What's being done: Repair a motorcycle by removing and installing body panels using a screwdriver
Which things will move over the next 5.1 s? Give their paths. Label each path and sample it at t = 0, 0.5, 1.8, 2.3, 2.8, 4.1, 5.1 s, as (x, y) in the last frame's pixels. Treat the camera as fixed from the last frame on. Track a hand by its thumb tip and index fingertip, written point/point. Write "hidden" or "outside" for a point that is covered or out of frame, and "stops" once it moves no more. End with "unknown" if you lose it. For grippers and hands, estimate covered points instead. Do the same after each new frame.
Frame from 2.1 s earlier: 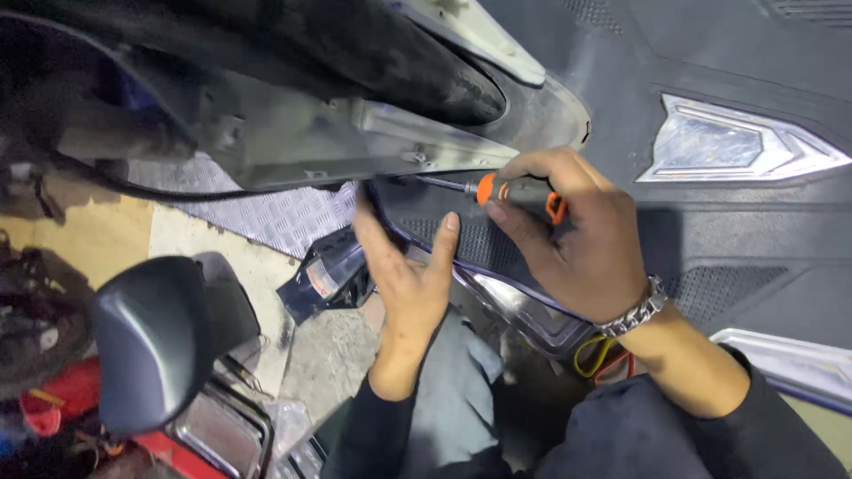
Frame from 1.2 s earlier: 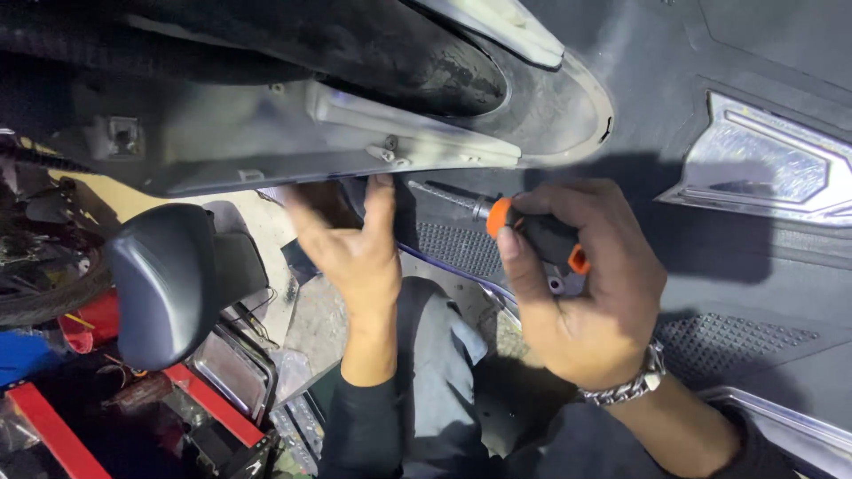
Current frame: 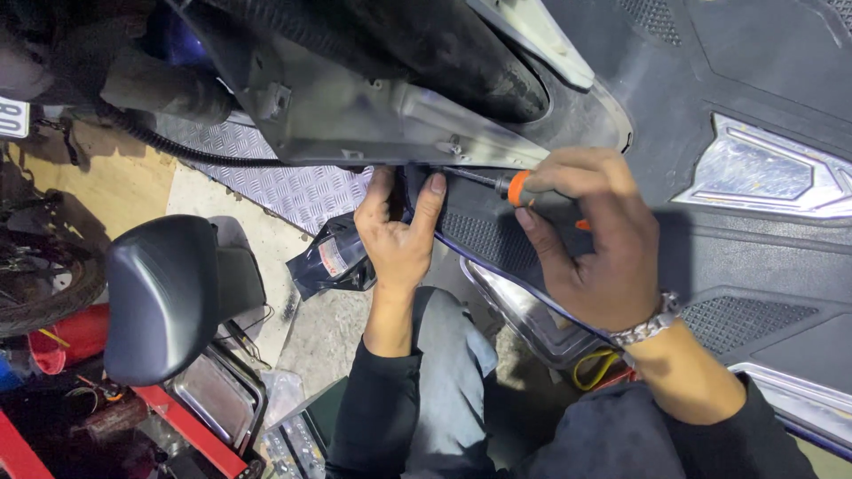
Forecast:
orange and black screwdriver: (522, 189) (498, 197) (466, 208) (468, 214) (472, 192) (470, 201) (472, 205)
left hand: (439, 181)/(418, 165) (440, 192)/(377, 157) (438, 227)/(429, 199) (447, 202)/(476, 210) (463, 208)/(477, 207) (446, 218)/(473, 217) (454, 223)/(486, 216)
right hand: (520, 206)/(539, 177) (514, 194)/(528, 192) (494, 159)/(505, 234) (492, 167)/(504, 217) (523, 200)/(540, 232) (533, 193)/(552, 220) (526, 212)/(530, 205)

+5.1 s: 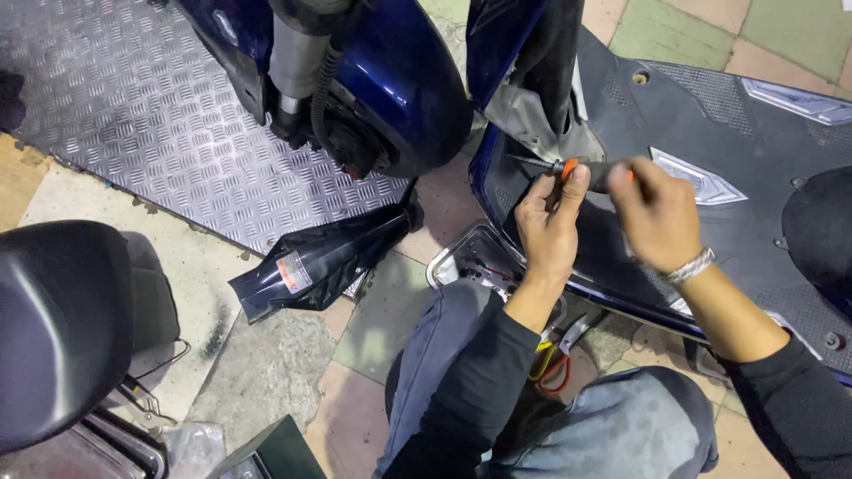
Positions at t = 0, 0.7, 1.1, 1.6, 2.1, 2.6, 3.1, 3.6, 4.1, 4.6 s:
orange and black screwdriver: (572, 170) (576, 173) (576, 171) (573, 164) (582, 165) (720, 149) outside outside outside outside
left hand: (578, 173)/(587, 177) (582, 177)/(590, 180) (582, 175)/(590, 179) (577, 168)/(585, 179) (524, 194)/(484, 136) (544, 188)/(505, 158) (609, 242)/(575, 218) (691, 382)/(796, 363) (712, 409)/(813, 393) outside
right hand: (610, 178)/(615, 172) (608, 181)/(618, 175) (618, 165)/(619, 194) (608, 159)/(616, 176) (587, 170)/(598, 146) (717, 174)/(709, 180) outside/(819, 474) outside outside outside

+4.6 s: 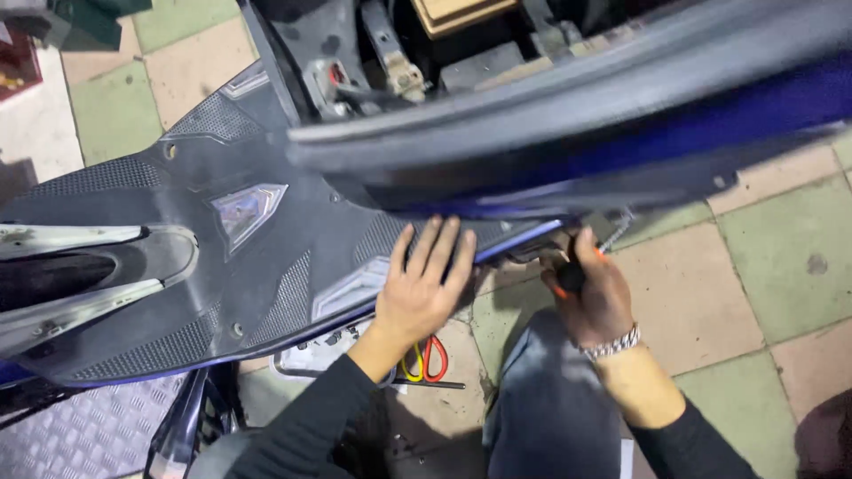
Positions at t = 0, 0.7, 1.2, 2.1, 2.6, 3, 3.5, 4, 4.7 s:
orange and black screwdriver: (586, 262) (504, 272) (449, 279) (403, 332) (437, 312) (500, 307) (520, 301) (534, 288) (602, 237)
left hand: (464, 266)/(475, 235) (474, 221)/(453, 218) (408, 270)/(400, 250) (302, 315)/(300, 314) (335, 343)/(345, 340) (409, 309)/(417, 297) (424, 317)/(427, 305) (459, 312)/(451, 287) (465, 218)/(432, 210)
right hand: (586, 231)/(568, 236) (581, 212)/(556, 219) (465, 238)/(447, 257) (389, 343)/(400, 321) (445, 321)/(445, 302) (515, 311)/(515, 286) (533, 307)/(537, 278) (551, 292)/(542, 268) (610, 251)/(643, 219)

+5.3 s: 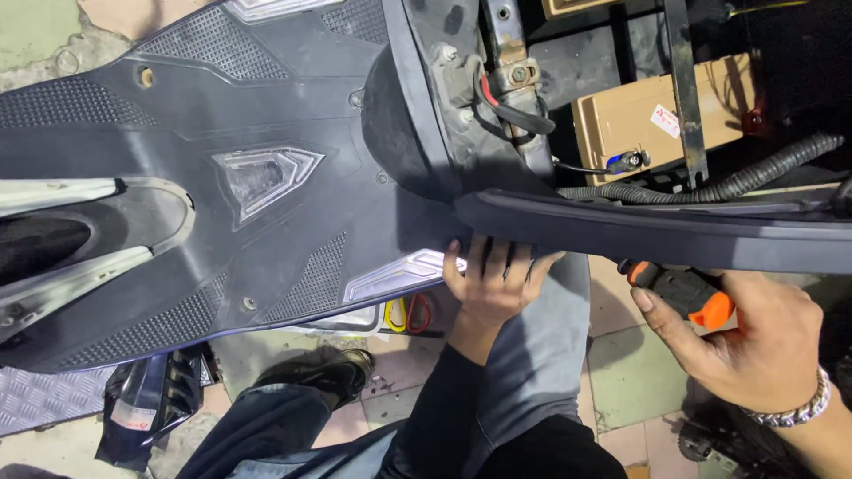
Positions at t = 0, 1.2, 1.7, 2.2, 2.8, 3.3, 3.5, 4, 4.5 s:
orange and black screwdriver: (652, 279) (616, 272) (600, 266) (596, 263) (583, 262) (548, 249) (547, 282) (562, 327) (580, 318)
left hand: (557, 248)/(520, 240) (548, 245)/(529, 233) (535, 245)/(532, 231) (540, 244)/(530, 228) (533, 243)/(532, 227) (561, 277)/(538, 247) (543, 284)/(552, 263) (578, 301)/(556, 281) (602, 315)/(583, 287)
right hand: (650, 294)/(701, 296) (614, 289)/(653, 255) (598, 285)/(630, 255) (596, 280)/(636, 249) (593, 280)/(624, 254) (544, 249)/(597, 245) (583, 278)/(575, 265) (594, 289)/(603, 278) (589, 292)/(629, 287)

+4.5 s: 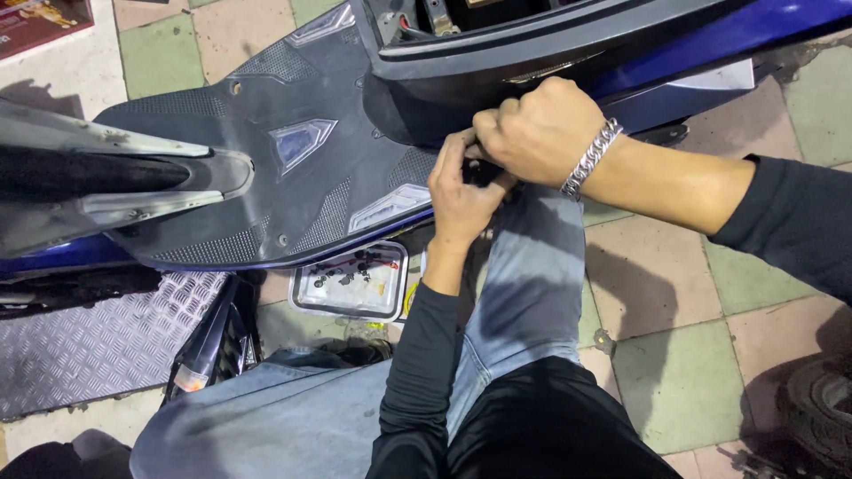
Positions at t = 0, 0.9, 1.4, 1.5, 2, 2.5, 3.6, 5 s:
orange and black screwdriver: (479, 157) (494, 160) (502, 153) (496, 151) (502, 156) (508, 161) (509, 147) (443, 280)
left hand: (508, 172)/(481, 133) (516, 178)/(495, 137) (539, 171)/(504, 127) (527, 164)/(493, 133) (535, 168)/(504, 138) (535, 170)/(514, 140) (537, 157)/(513, 136) (145, 321)/(138, 325)
right hand: (483, 133)/(509, 123) (506, 142)/(527, 127) (510, 138)/(533, 119) (519, 130)/(520, 121) (528, 146)/(509, 127) (530, 141)/(537, 131) (545, 130)/(525, 114) (449, 295)/(436, 261)

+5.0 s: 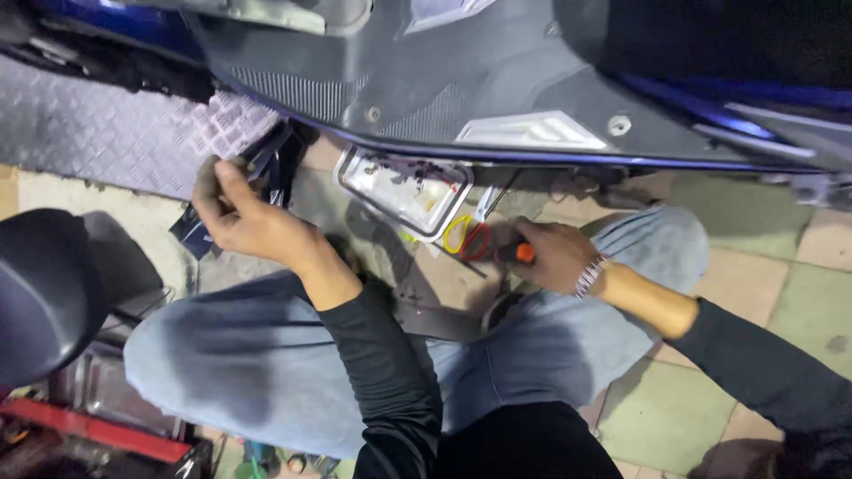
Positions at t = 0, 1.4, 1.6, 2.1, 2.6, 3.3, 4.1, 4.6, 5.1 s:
orange and black screwdriver: (516, 253) (463, 225) stops
T-handle socket wrench: (490, 213) (490, 213) (500, 216) (521, 246) (381, 208) (185, 105) (217, 39) (198, 44) (152, 62)
scissors with red and yellow handles: (471, 226) (471, 226) (471, 226) (484, 246) (463, 255) stops
left hand: (233, 149)/(222, 149) (433, 189)/(444, 181) (423, 191)/(430, 182) (390, 222)/(395, 219) (361, 154)/(371, 138) (337, 142)/(347, 122) (355, 123)/(377, 111) (359, 117)/(357, 88) (361, 118)/(351, 94)
right hand: (516, 271)/(519, 230) (513, 217)/(512, 212) (511, 221)/(515, 216) (527, 272)/(532, 272) (486, 252)/(484, 260) (369, 95)/(384, 79) (345, 88)/(329, 70) (340, 90)/(344, 70) (313, 73)/(315, 57)

